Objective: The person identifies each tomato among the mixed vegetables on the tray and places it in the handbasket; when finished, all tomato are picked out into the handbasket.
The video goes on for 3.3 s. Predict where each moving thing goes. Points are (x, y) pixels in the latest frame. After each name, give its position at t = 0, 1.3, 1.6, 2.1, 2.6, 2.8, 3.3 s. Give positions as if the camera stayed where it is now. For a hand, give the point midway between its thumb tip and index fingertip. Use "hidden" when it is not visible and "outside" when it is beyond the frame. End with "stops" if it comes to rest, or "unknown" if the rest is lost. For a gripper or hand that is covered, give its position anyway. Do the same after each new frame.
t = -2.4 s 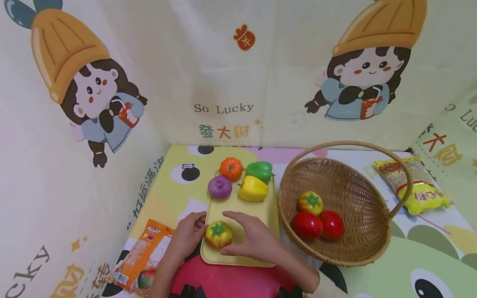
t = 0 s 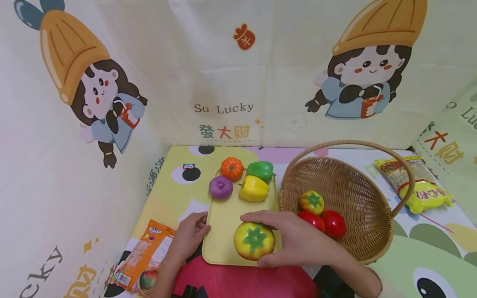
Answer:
yellow-green tomato: (254, 240) (308, 198) (305, 197) (300, 199) (298, 200) (298, 199) hidden
right hand: (247, 243) (306, 204) (303, 203) (298, 203) stops

